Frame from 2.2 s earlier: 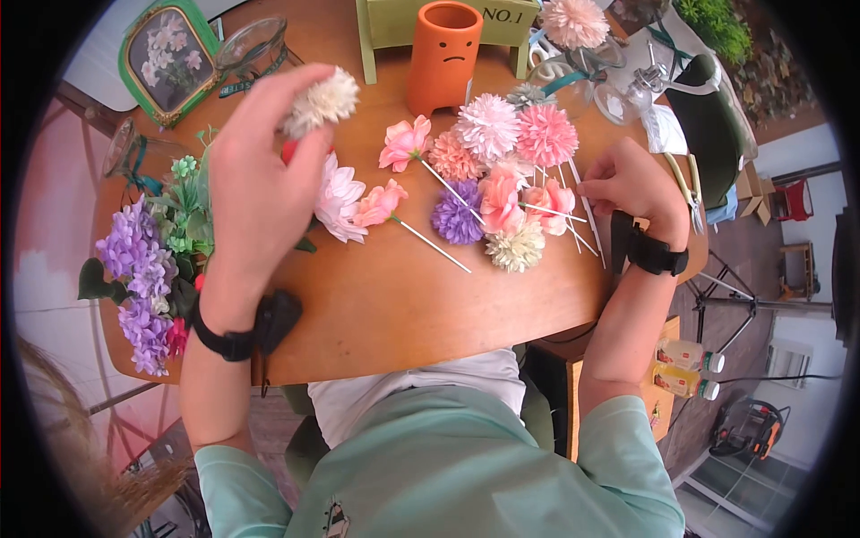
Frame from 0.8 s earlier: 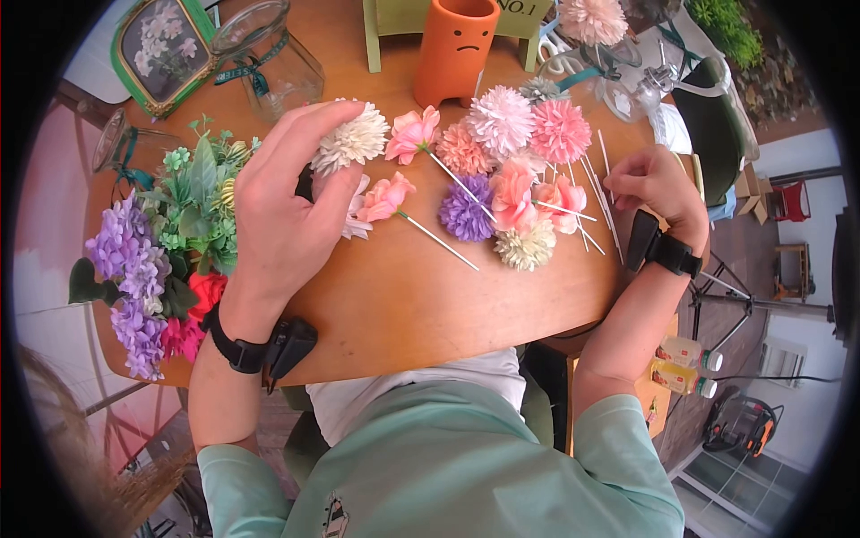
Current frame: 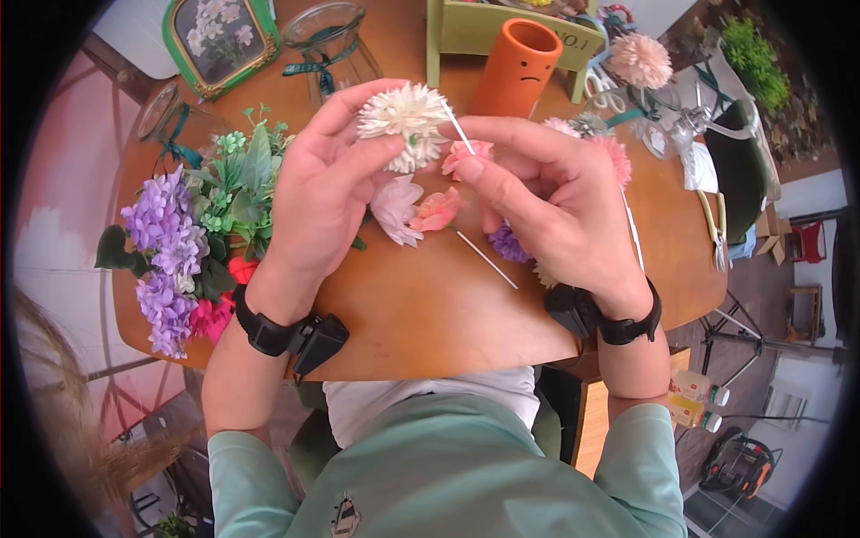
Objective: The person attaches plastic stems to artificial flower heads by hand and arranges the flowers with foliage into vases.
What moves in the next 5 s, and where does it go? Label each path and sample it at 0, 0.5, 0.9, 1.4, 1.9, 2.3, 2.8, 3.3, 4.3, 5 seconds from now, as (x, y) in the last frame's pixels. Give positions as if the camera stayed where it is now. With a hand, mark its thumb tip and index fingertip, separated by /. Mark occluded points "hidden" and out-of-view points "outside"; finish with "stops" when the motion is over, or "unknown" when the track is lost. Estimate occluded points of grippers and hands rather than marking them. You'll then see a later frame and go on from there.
cream pompom flower: (404, 125) (416, 131) (422, 136) (443, 155) (437, 147) (445, 148) (452, 148) (485, 121) (476, 186) (404, 159)
white plastic stem: (458, 128) (451, 168) (444, 167) hidden hidden hidden hidden (493, 184) (503, 247) (472, 231)
left hand: (384, 121)/(390, 77) (398, 138)/(402, 94) (405, 147)/(414, 100) (418, 180)/(435, 122) (429, 176)/(420, 90) (406, 176)/(408, 131) (411, 176)/(417, 139) (370, 134)/(384, 78) (351, 203)/(367, 166) (425, 229)/(458, 199)
right hand: (469, 166)/(452, 133) (461, 193)/(451, 182) (460, 194)/(450, 186) (469, 196)/(457, 197) (469, 187)/(463, 177) (469, 187)/(462, 181) (470, 183)/(464, 180) (494, 160)/(490, 169) (503, 224)/(523, 224) (606, 164)/(624, 134)

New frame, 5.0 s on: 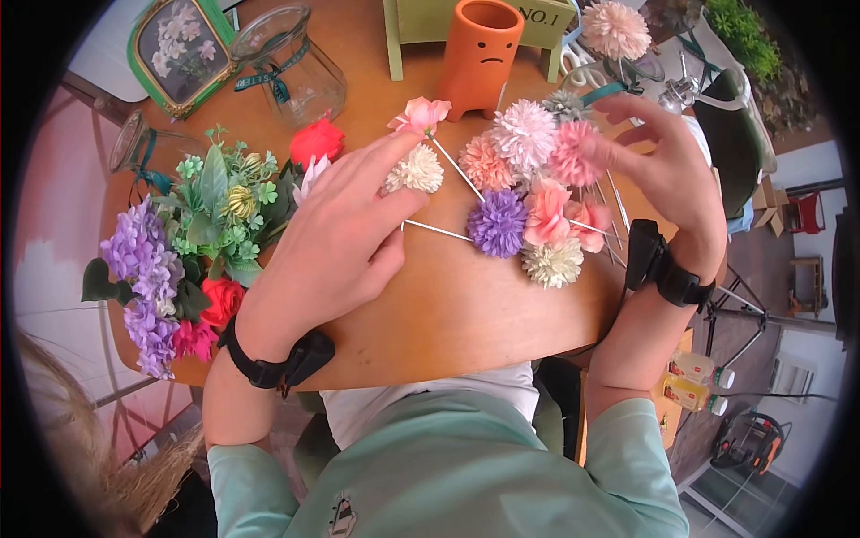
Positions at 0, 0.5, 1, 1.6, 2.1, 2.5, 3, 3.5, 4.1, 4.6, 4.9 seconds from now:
cream pompom flower: (415, 169) (415, 169) (415, 169) (415, 169) (415, 169) (415, 169) (415, 169) (415, 169) (415, 169) (415, 169) (396, 170)
pale pink pompom flower: (524, 134) (451, 142) (439, 130) (439, 130) (439, 130) (439, 130) (439, 130) (439, 130) (447, 129) (463, 153) (464, 183)
greenish ivory pompom flower: (552, 260) (552, 260) (552, 260) (552, 260) (552, 260) (516, 276) (385, 169) (397, 187) (433, 227) stops
grey-green pompom flower: (564, 108) (485, 100) (498, 112) (498, 112) (498, 112) (498, 112) (498, 112) (498, 112) (498, 112) (494, 132) (494, 121)
bright pink pompom flower: (574, 152) (516, 144) (507, 157) (507, 157) (507, 157) (507, 157) (507, 157) (498, 174) (527, 218) stops
white pompom flower: hidden hidden (574, 152) (544, 148) (538, 144) stops
white pompom flower: hidden (485, 201) (474, 194) (459, 186) (459, 186) (459, 186) (459, 186) (459, 186) hidden hidden hidden
purple pompom flower: (497, 222) (497, 222) (497, 222) (418, 207) (394, 252) stops
pink rose with white stem: (589, 223) (589, 223) (589, 223) (589, 223) (557, 233) (543, 219) stops
pink rose with white stem: (546, 211) (546, 211) (546, 211) (546, 211) (546, 211) (485, 225) (514, 272) stops
left hand: (389, 232)/(420, 198) (423, 262)/(475, 179) (455, 290)/(518, 248) (424, 247)/(433, 221) (475, 365)/(504, 323) (472, 348)/(483, 299) (372, 181)/(343, 197) (385, 209)/(402, 146) (442, 246)/(458, 157) (441, 254)/(454, 181) (396, 183)/(391, 128)
right hand: (583, 145)/(603, 110) (498, 168)/(491, 116) (593, 172)/(596, 147) (545, 161)/(554, 142) (547, 240)/(548, 222) (552, 209)/(547, 198) (551, 170)/(559, 165) (516, 163)/(516, 129) (564, 132)/(569, 121) (518, 160)/(507, 115) (517, 153)/(511, 112)

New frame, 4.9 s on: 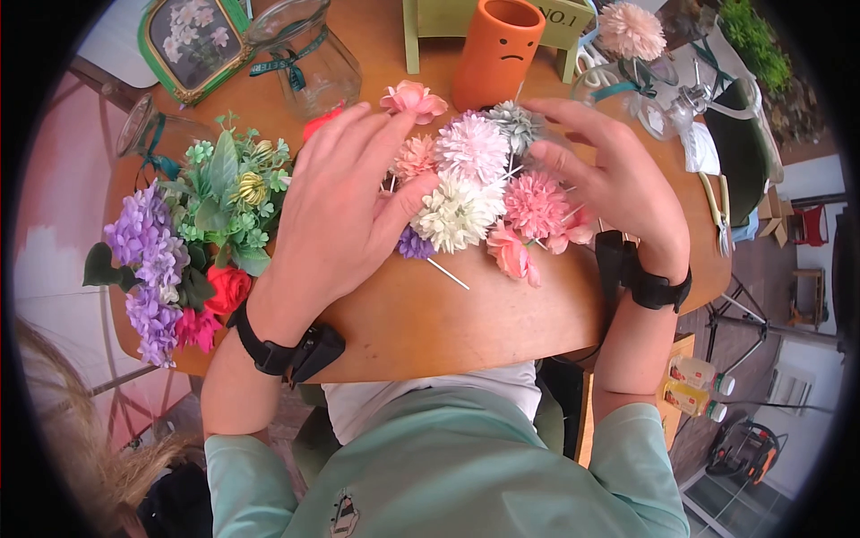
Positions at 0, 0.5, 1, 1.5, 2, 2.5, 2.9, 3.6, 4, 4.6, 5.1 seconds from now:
cream pompom flower: (376, 154) (380, 161) (369, 168) (369, 175) (338, 127) (331, 118) (318, 89) (505, 8) (521, 8) (539, 9) (554, 11)
white plastic stem: hidden hidden hidden hidden (377, 194) (384, 175) (423, 128) (491, 42) (485, 31) hidden hidden
orange vase with a sad face: (499, 54) (499, 54) (499, 54) (499, 54) (499, 54) (484, 70) (487, 80) (495, 85) (482, 86) (488, 94) (494, 104)
left hand: (414, 175)/(412, 119) (369, 157)/(371, 132) (357, 175)/(361, 144) (347, 198)/(371, 150) (331, 160)/(344, 90) (323, 149)/(329, 79) (324, 116)/(290, 35) (448, 19)/outside outside unknown
right hand: (535, 151)/(529, 110) (474, 231)/(444, 170) (480, 236)/(459, 183) (479, 243)/(463, 184) (514, 68)/(545, 23) (469, 87)/(486, 40) (476, 100)/(491, 47) (483, 82)/(501, 33) (475, 78)/(485, 39) unknown

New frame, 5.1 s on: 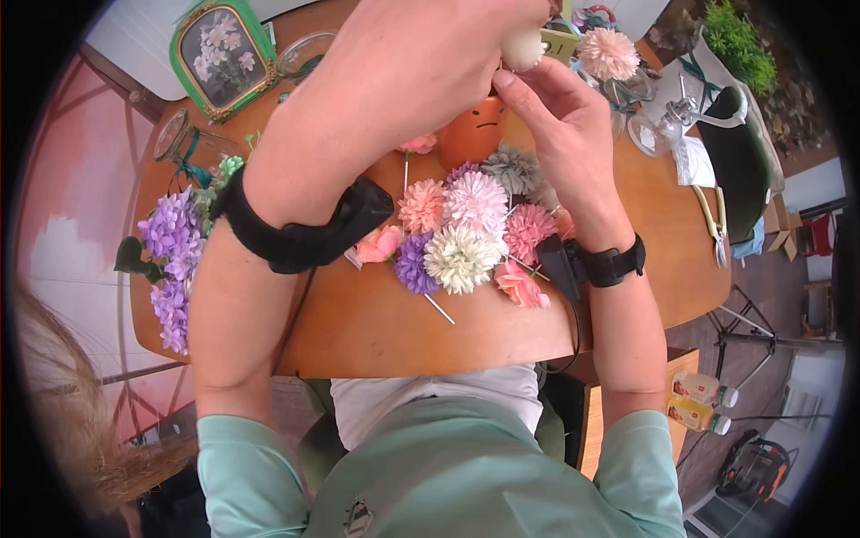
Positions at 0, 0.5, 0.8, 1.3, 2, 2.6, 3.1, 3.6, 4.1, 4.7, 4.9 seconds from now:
pale pink pompom flower: (474, 202) (474, 202) (474, 202) (489, 218) (398, 36) (471, 73) (457, 64) stops
greenish ivory pompom flower: (461, 257) (461, 257) (461, 257) (461, 257) (461, 257) (461, 257) (480, 264) (439, 164) (452, 54) (496, 94) (496, 94)
left hand: (486, 31)/(491, 24) (483, 62)/(530, 20) (478, 77)/(525, 24) (466, 207)/(463, 179) (401, 45)/(407, 10) (442, 74)/(486, 64) (444, 268)/(461, 227) (400, 190)/(455, 137) (471, 20)/(474, 24) (480, 53)/(461, 29) (486, 86)/(482, 28)
right hand: (498, 79)/(496, 65) (509, 83)/(510, 65) (503, 87)/(492, 72) (515, 83)/(505, 64) (518, 79)/(504, 62) (515, 80)/(505, 59) (516, 84)/(504, 77) (511, 87)/(499, 78) (515, 84)/(499, 72) (565, 60)/(517, 58) (578, 49)/(528, 47)

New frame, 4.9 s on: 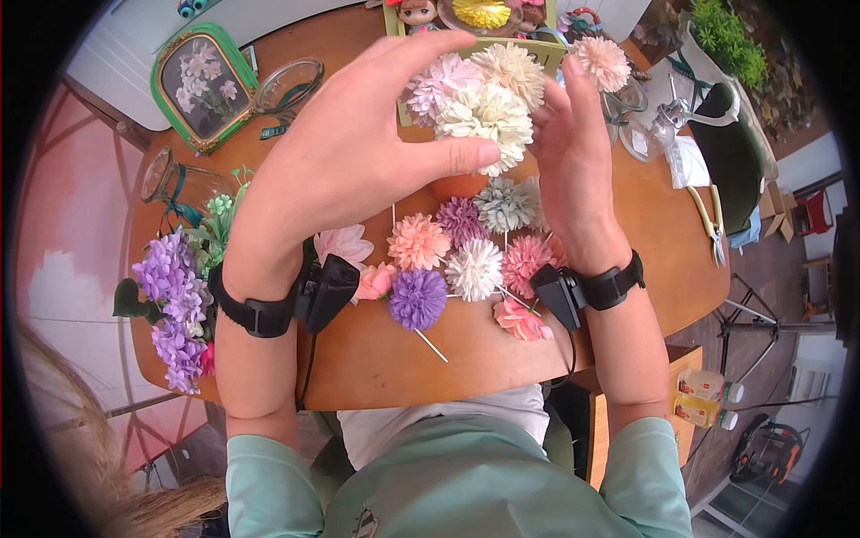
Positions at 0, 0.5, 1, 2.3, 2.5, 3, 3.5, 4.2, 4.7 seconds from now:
pale pink pompom flower: (441, 89) (421, 71) (455, 61) stops
greenish ivory pompom flower: (486, 126) (480, 129) hidden (493, 116) (502, 116) (504, 114) (495, 142) stops
grey-green pompom flower: (507, 204) (507, 204) hidden (397, 44) (445, 98) (454, 121) (437, 121) stops
bright pink pompom flower: (529, 265) (529, 265) (529, 265) (529, 265) (529, 265) (529, 265) (529, 265) (542, 269) (555, 273)
white pompom flower: (514, 207) (514, 207) (514, 207) (514, 207) (514, 207) (514, 207) (514, 207) (531, 186) (586, 81)
left hand: (473, 117)/(465, 51) (424, 71)/(420, 50) (473, 211)/(488, 168) (364, 65)/(366, 10) (384, 102)/(422, 64) (410, 129)/(423, 114) (443, 92)/(436, 74) (518, 280)/(527, 260) (508, 271)/(524, 253)
right hand: (568, 66)/(514, 63) (492, 107)/(503, 62) (567, 60)/(526, 55) (475, 136)/(496, 61) (478, 137)/(496, 62) (481, 141)/(500, 60) (557, 75)/(547, 45) (553, 207)/(542, 166) (581, 118)/(576, 69)

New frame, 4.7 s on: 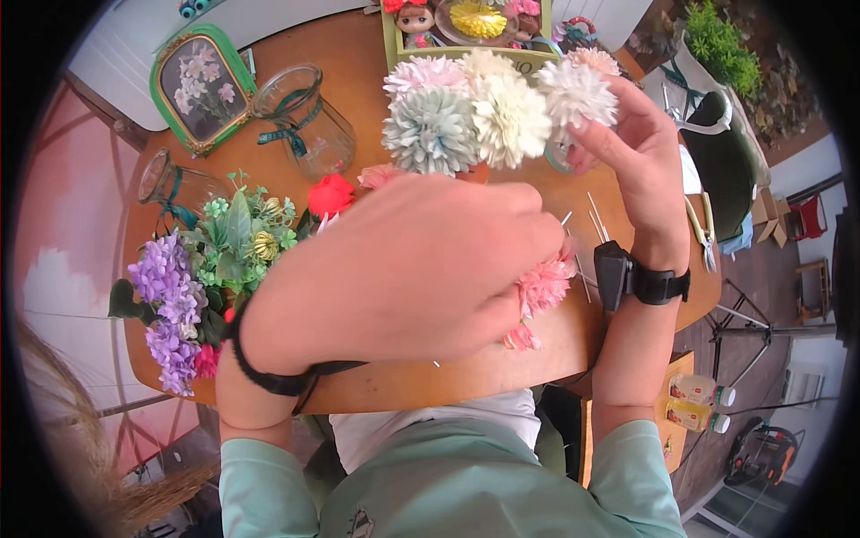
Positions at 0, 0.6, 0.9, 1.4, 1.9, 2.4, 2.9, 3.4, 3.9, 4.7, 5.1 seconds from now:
bright pink pompom flower: (544, 280) (405, 55) (421, 56) (431, 96) (429, 88) (421, 87) (436, 92) (436, 92) (436, 92) (436, 92) hidden
white pompom flower: (576, 94) (668, 54) (634, 42) (548, 22) (495, 63) (474, 95) (501, 87) (531, 94) (494, 91) (497, 84) (517, 95)
white pompom flower: (461, 279) (461, 279) (461, 279) (461, 279) (461, 279) (461, 279) (454, 217) (440, 110) outside outside hidden
left hand: (498, 277)/(514, 260) (345, 18)/(382, 40) (378, 21)/(402, 49) (413, 74)/(413, 101) (413, 48)/(405, 43) (423, 84)/(442, 64) (466, 287)/(480, 272) (418, 154)/(478, 106) outside (442, 28)/outside (445, 92)/(509, 57)
right hand: (572, 128)/(569, 79) (672, 93)/(652, 55) (648, 89)/(617, 47) (585, 63)/(571, 28) (547, 83)/(542, 46) (523, 93)/(504, 67) (572, 83)/(514, 48) (515, 111)/(504, 59) (508, 121)/(499, 72) (509, 109)/(498, 62) (513, 112)/(504, 63)

